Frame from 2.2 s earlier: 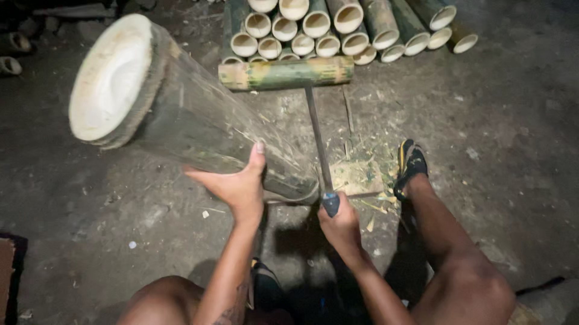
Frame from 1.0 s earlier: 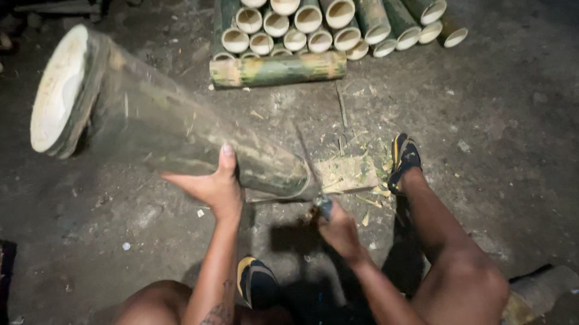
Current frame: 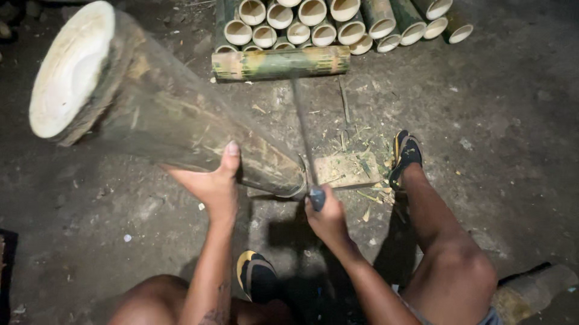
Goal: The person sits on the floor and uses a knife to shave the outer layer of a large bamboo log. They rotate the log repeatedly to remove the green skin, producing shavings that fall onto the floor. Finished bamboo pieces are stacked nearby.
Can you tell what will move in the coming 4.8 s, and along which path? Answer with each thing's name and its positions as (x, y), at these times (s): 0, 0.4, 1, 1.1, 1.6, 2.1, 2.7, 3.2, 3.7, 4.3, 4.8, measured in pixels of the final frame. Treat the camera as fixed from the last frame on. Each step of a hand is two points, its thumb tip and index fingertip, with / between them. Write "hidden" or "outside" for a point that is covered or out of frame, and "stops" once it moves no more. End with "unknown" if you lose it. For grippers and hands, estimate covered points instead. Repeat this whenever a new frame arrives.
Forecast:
large green bamboo log: (181, 119) (188, 118) (196, 119) (200, 122) (201, 126) (190, 125) (177, 133) (179, 129) (183, 124) (191, 124) (178, 128)
long knife with dark handle: (306, 144) (318, 120) (308, 152) (306, 153) (315, 171) (311, 173) (272, 160) (307, 132) (310, 166) (316, 166) (303, 162)
left hand: (233, 148)/(160, 145) (242, 147)/(164, 145) (248, 150)/(172, 150) (247, 149)/(170, 148) (245, 147)/(169, 145) (233, 145)/(170, 141) (219, 145)/(155, 147) (231, 145)/(165, 152) (240, 145)/(167, 154) (239, 140)/(166, 145) (221, 135)/(154, 163)
right hand: (309, 200)/(316, 191) (312, 199)/(321, 193) (307, 201)/(313, 192) (305, 202)/(313, 191) (316, 212)/(317, 202) (324, 216)/(326, 203) (307, 225)/(312, 212) (314, 199)/(322, 194) (311, 199)/(317, 189) (316, 209)/(317, 203) (320, 210)/(325, 199)

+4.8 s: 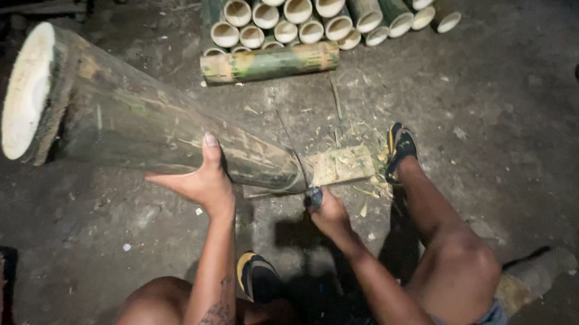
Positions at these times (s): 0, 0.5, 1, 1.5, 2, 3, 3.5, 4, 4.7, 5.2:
large green bamboo log: (163, 131) (165, 139) (165, 138) (173, 133) (158, 143) (161, 143) (157, 155) (161, 152) (158, 152) (151, 126)
long knife with dark handle: (296, 158) (288, 170) (322, 181) (315, 174) (291, 164) (269, 178) (256, 179) (288, 179) (294, 176) (310, 178)
left hand: (207, 136)/(142, 167) (201, 140)/(144, 181) (197, 137)/(141, 171) (193, 153)/(149, 143) (179, 165)/(149, 153) (186, 164)/(140, 161) (175, 166)/(126, 169) (183, 162)/(129, 167) (178, 154)/(123, 170) (185, 149)/(145, 134)
right hand: (315, 204)/(319, 193) (309, 213)/(314, 202) (317, 219)/(321, 214) (316, 212)/(326, 212) (303, 209)/(306, 201) (291, 226)/(296, 207) (291, 229)/(294, 213) (300, 220)/(303, 212) (307, 212)/(310, 202) (319, 225)/(326, 218)

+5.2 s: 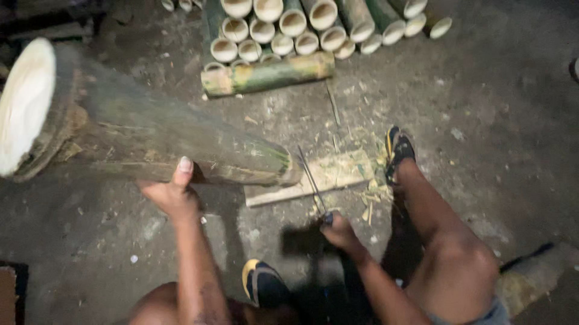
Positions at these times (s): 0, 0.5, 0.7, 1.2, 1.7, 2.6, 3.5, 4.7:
large green bamboo log: (154, 140) (165, 148) (162, 149) (156, 158) (155, 159) (147, 162) (157, 157) (164, 168)
long knife with dark handle: (313, 184) (266, 188) (290, 163) (307, 187) (279, 181) (305, 197) (313, 189) (297, 179)
left hand: (187, 160)/(149, 147) (190, 165)/(144, 156) (185, 167)/(138, 160) (171, 172)/(130, 170) (186, 167)/(134, 170) (175, 158)/(125, 204) (184, 164)/(130, 172) (183, 166)/(123, 195)
right hand: (324, 231)/(330, 223) (284, 220)/(289, 209) (294, 208)/(300, 198) (308, 210)/(316, 205) (290, 216)/(292, 201) (305, 222)/(313, 216) (316, 228)/(321, 226) (298, 220)/(302, 216)

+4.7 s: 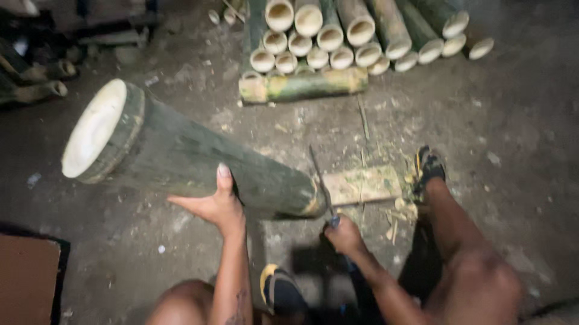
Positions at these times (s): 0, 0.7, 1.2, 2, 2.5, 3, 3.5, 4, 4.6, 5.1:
large green bamboo log: (204, 164) (194, 163) (192, 161) (191, 160) (188, 145) (215, 153) (205, 157) (205, 157) (205, 160) (201, 157)
long knife with dark handle: (323, 185) (263, 185) (264, 186) (298, 197) (339, 199) (305, 188) (302, 190) (286, 184) (323, 176) (333, 185)
left hand: (222, 164)/(165, 186) (206, 164)/(158, 188) (212, 159)/(161, 184) (219, 155)/(161, 188) (214, 151)/(160, 167) (228, 170)/(190, 157) (217, 181)/(191, 160) (218, 182)/(195, 163) (214, 182)/(193, 164) (212, 178)/(182, 161)
right hand: (321, 225)/(326, 222) (301, 243)/(305, 225) (303, 242)/(308, 228) (311, 241)/(318, 231) (339, 237)/(345, 235) (315, 229)/(324, 223) (311, 229)/(316, 221) (307, 228)/(311, 218) (325, 220)/(329, 213) (332, 222)/(337, 217)

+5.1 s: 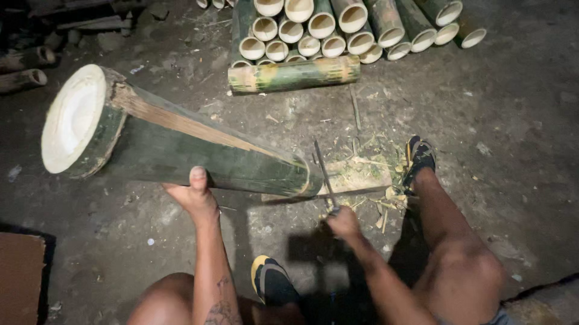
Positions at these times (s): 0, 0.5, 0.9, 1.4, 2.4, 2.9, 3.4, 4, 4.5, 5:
large green bamboo log: (188, 149) (187, 147) (186, 149) (186, 146) (192, 154) (186, 137) (195, 144) (227, 134) (195, 156) (195, 155)
long knife with dark handle: (326, 177) (308, 163) (309, 186) (291, 190) (328, 201) (326, 196) (320, 195) (313, 164) (306, 180) (310, 178)
left hand: (200, 170)/(168, 153) (211, 165)/(173, 153) (204, 165)/(163, 158) (211, 154)/(156, 154) (210, 159)/(147, 156) (205, 156)/(158, 137) (221, 153)/(147, 151) (239, 148)/(208, 131) (214, 173)/(197, 159) (217, 179)/(188, 163)
right hand: (324, 215)/(329, 209) (308, 211)/(314, 202) (308, 216)/(316, 220) (300, 221)/(305, 216) (328, 230)/(329, 225) (323, 237)/(332, 239) (319, 240)/(325, 240) (316, 210)/(326, 203) (303, 215)/(307, 207) (311, 211)/(317, 202)

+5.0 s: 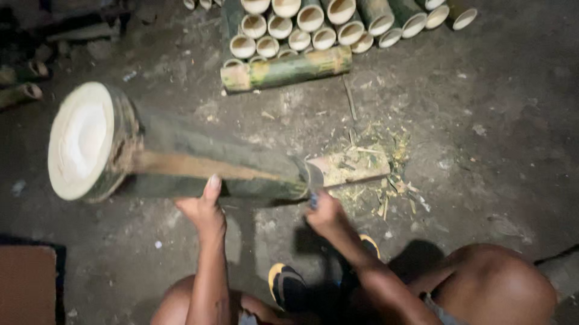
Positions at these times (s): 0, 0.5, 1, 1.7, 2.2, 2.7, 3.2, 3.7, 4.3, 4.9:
large green bamboo log: (192, 161) (188, 165) (192, 158) (182, 156) (184, 153) (184, 141) (189, 175) (186, 172) (182, 165) (180, 166)
long knife with dark handle: (308, 175) (300, 173) (305, 179) (317, 190) (325, 189) (325, 180) (305, 163) (300, 162) (313, 178) (292, 163)
left hand: (214, 182)/(186, 169) (214, 177)/(168, 174) (215, 165)/(156, 170) (208, 161)/(158, 168) (212, 162)/(153, 166) (199, 159)/(164, 148) (209, 193)/(164, 185) (204, 189)/(148, 197) (202, 179)/(160, 178) (203, 183)/(177, 175)
right hand: (311, 207)/(316, 198) (308, 209)/(314, 196) (308, 215)/(314, 200) (318, 212)/(324, 208) (326, 218)/(333, 215) (330, 222)/(336, 217) (306, 211)/(312, 208) (308, 204)/(315, 198) (321, 208)/(327, 203) (315, 211)/(319, 205)

